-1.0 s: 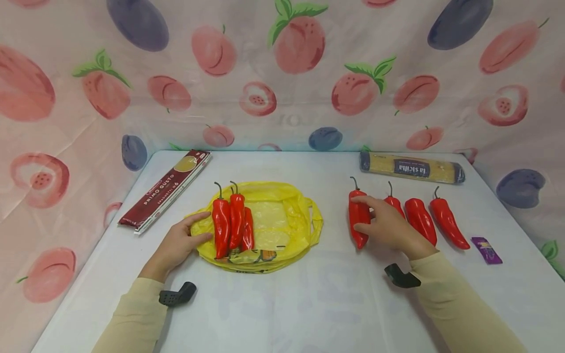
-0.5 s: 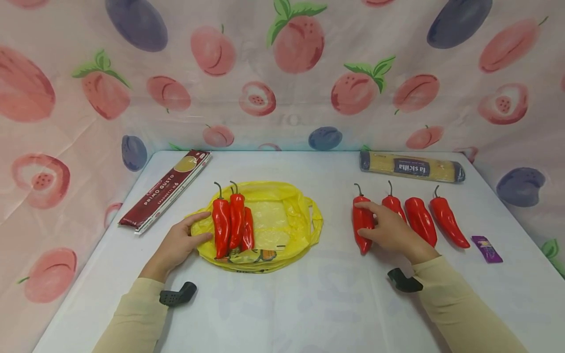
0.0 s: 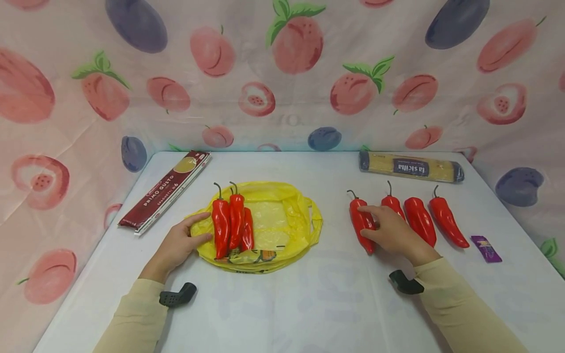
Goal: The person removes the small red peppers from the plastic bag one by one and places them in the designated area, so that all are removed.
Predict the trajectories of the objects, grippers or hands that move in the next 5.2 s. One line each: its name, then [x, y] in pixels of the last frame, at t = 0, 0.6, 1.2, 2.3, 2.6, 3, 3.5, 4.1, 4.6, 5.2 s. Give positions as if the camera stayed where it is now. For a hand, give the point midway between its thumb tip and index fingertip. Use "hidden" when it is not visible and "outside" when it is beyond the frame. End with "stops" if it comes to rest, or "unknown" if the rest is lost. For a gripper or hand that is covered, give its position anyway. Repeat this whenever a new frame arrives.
right hand: [361, 221] [366, 220] [370, 216] [292, 208] [269, 213] [243, 217] [233, 221] [231, 223] [232, 222] [239, 219]

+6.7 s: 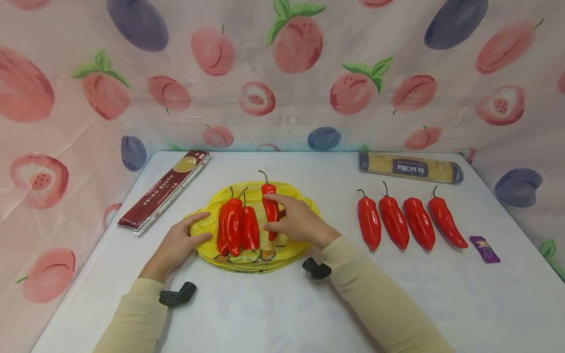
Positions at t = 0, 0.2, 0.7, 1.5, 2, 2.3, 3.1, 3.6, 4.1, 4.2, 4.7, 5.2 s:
small red pepper: [271, 211] [278, 208] [298, 206] [329, 213] [339, 221] [340, 224] [340, 221] [345, 223] stops
right hand: [266, 212] [272, 209] [293, 207] [324, 214] [334, 221] [335, 224] [336, 225] [343, 224] stops

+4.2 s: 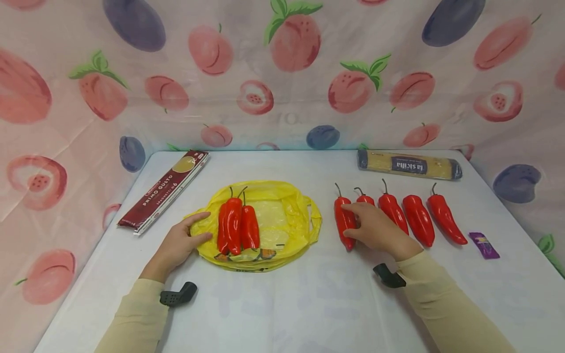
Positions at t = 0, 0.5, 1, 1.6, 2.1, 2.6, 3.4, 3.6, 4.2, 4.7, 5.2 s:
right hand: [344, 221] [344, 221] [344, 219] [343, 217] [342, 218] [336, 205] [256, 219] [244, 220] [229, 221] stops

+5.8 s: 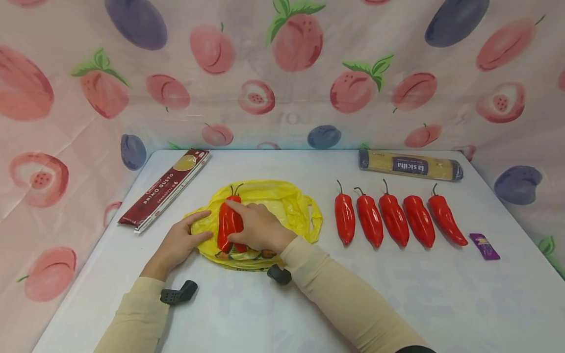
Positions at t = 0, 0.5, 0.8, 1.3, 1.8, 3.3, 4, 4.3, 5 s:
small red pepper: [234, 223] [232, 223] [234, 221] [242, 216] [270, 208] [395, 220] [429, 238] [432, 240] [444, 246]
right hand: [229, 220] [225, 223] [228, 221] [234, 217] [263, 210] [390, 221] [423, 237] [428, 239] [440, 243]

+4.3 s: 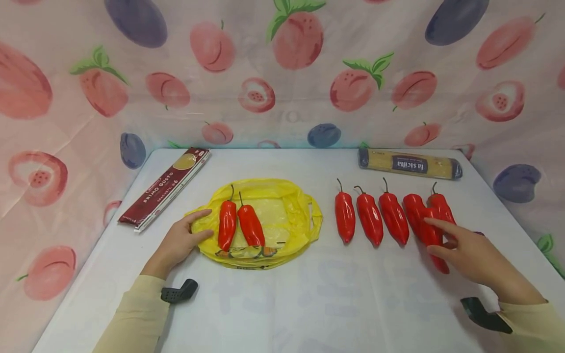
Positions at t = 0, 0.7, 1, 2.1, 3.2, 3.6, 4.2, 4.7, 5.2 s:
small red pepper: [433, 238] [445, 243] [444, 245] [446, 249] [437, 251] stops
right hand: [428, 237] [440, 241] [440, 241] [445, 243] [420, 219] [370, 212] [290, 227] [261, 227] [253, 228]

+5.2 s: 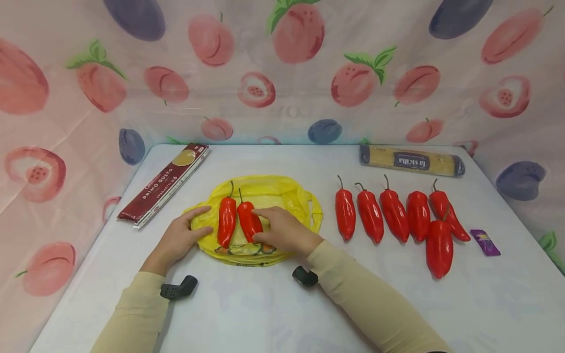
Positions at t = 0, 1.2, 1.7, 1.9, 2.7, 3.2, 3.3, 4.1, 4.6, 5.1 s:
small red pepper: [251, 223] [258, 214] [285, 208] [299, 210] [364, 228] [392, 240] [397, 243] [416, 252] [426, 256] hidden
right hand: [253, 225] [257, 215] [283, 212] [299, 214] [365, 232] [393, 246] [398, 248] [419, 256] [427, 258] unknown

